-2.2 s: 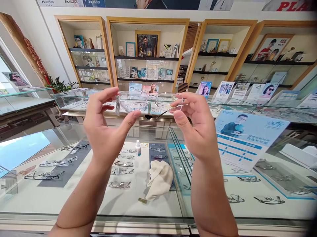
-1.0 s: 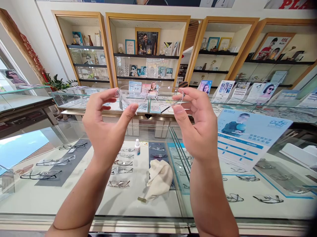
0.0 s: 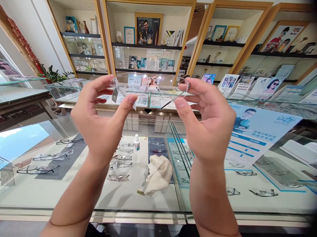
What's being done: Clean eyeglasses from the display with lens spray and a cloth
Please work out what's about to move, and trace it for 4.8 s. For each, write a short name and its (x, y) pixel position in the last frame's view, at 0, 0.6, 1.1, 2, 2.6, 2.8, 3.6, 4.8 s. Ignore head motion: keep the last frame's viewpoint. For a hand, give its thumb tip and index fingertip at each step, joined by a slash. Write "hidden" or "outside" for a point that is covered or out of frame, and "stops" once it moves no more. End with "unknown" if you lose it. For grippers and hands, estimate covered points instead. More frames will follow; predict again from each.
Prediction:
left hand: (137, 96)/(117, 77) (137, 99)/(123, 81) (138, 99)/(124, 81) (138, 99)/(125, 80) (139, 98)/(125, 82) (140, 98)/(125, 82) (139, 98)/(126, 80) (140, 102)/(123, 83)

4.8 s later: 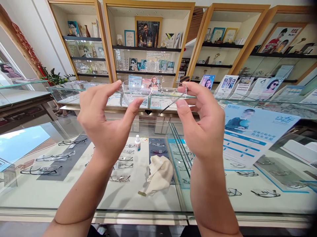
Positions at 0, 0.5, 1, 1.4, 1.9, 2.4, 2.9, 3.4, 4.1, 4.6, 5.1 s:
clear-framed eyeglasses: (153, 94) (150, 94) (150, 93) (152, 94) (151, 87) (153, 88) (156, 94) (153, 98) (146, 99) (155, 112) (156, 114)
left hand: (142, 104)/(125, 85) (143, 106)/(122, 86) (142, 114)/(120, 85) (143, 111)/(122, 85) (142, 102)/(118, 78) (141, 112)/(112, 80) (144, 114)/(119, 81) (150, 111)/(119, 82) (145, 109)/(115, 78) (157, 120)/(141, 87) (158, 121)/(143, 86)
right hand: (179, 102)/(178, 84) (176, 102)/(173, 86) (176, 101)/(175, 83) (178, 101)/(181, 80) (179, 103)/(184, 76) (199, 95)/(189, 87) (201, 97)/(188, 81) (193, 96)/(183, 84) (178, 101)/(170, 93) (161, 106)/(160, 113) (160, 110)/(162, 118)

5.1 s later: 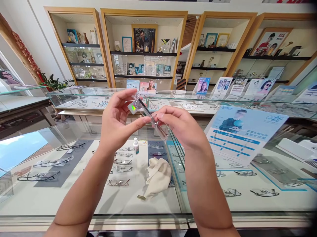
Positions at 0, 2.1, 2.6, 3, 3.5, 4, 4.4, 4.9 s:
clear-framed eyeglasses: (151, 117) (60, 155) (59, 157) stops
black-framed eyeglasses with tag: (71, 147) hidden (63, 146) (65, 145) (69, 144) (54, 132) (92, 126) (147, 138)
left hand: (152, 123)/(137, 91) (58, 152)/(62, 149) (62, 155)/(63, 152) (61, 153)/(66, 147) (69, 147)/(74, 145) (71, 142)/(72, 144) (89, 126)/(89, 127) (146, 137)/(143, 138)
right hand: (154, 113)/(157, 121) (148, 137)/(182, 138) (149, 132)/(174, 142) unknown

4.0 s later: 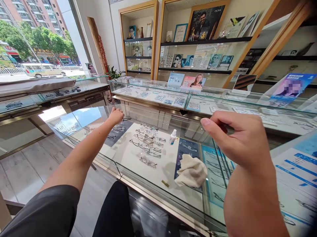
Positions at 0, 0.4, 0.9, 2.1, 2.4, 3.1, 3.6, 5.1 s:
black-framed eyeglasses with tag: (114, 109) (141, 110) (195, 131) (196, 138) (196, 139) (195, 139) (194, 139) (188, 136)
left hand: (122, 119)/(122, 120) (139, 109)/(138, 110) (189, 131)/(184, 131) (184, 127)/(178, 134) (182, 123)/(176, 135) (185, 127)/(180, 138) (192, 137)/(184, 141) (188, 133)/(179, 138)
right hand: (204, 121)/(223, 138) (192, 125)/(203, 138) (204, 132)/(204, 140) (191, 137)/(194, 141) (193, 138)/(195, 141) (193, 138)/(195, 142) (190, 139)/(191, 142) (177, 144)/(178, 142)

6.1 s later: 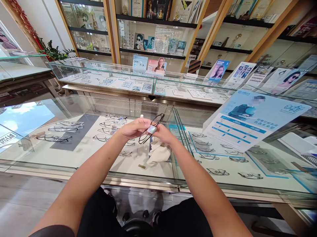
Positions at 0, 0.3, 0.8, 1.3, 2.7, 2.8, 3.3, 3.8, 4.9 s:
black-framed eyeglasses with tag: (152, 128) (151, 130) (149, 128) (148, 127) (143, 121) (143, 121) (147, 124) (147, 122) (154, 118)
left hand: (151, 125)/(145, 129) (151, 127)/(145, 131) (145, 125)/(145, 128) (143, 125)/(144, 128) (139, 117)/(137, 124) (140, 117)/(137, 124) (144, 121)/(142, 125) (145, 119)/(142, 123) (156, 118)/(150, 121)
right hand: (145, 136)/(147, 131) (145, 137)/(148, 132) (146, 134)/(144, 128) (146, 133)/(147, 131) (146, 131)/(146, 128) (146, 131)/(146, 128) (146, 131)/(148, 131) (149, 127)/(155, 126) (157, 119)/(159, 120)

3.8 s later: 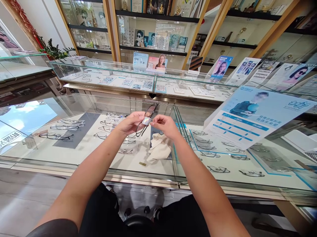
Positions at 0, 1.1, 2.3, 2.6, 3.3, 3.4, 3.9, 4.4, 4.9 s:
black-framed eyeglasses with tag: (147, 120) (154, 116) (150, 112) (152, 113) (152, 114) (151, 113) (148, 112) (156, 111) (160, 110)
left hand: (145, 117)/(142, 121) (156, 115)/(150, 119) (152, 111)/(149, 114) (155, 115)/(150, 118) (156, 116)/(151, 118) (154, 114)/(150, 117) (151, 111)/(148, 114) (147, 113)/(148, 112) (135, 112)/(139, 109)
right hand: (149, 124)/(155, 124) (157, 116)/(159, 118) (155, 118)/(158, 116) (158, 114)/(165, 110) (161, 119)/(164, 108) (162, 121)/(163, 108) (156, 123)/(155, 113) (150, 120)/(150, 114) (155, 116)/(155, 111)

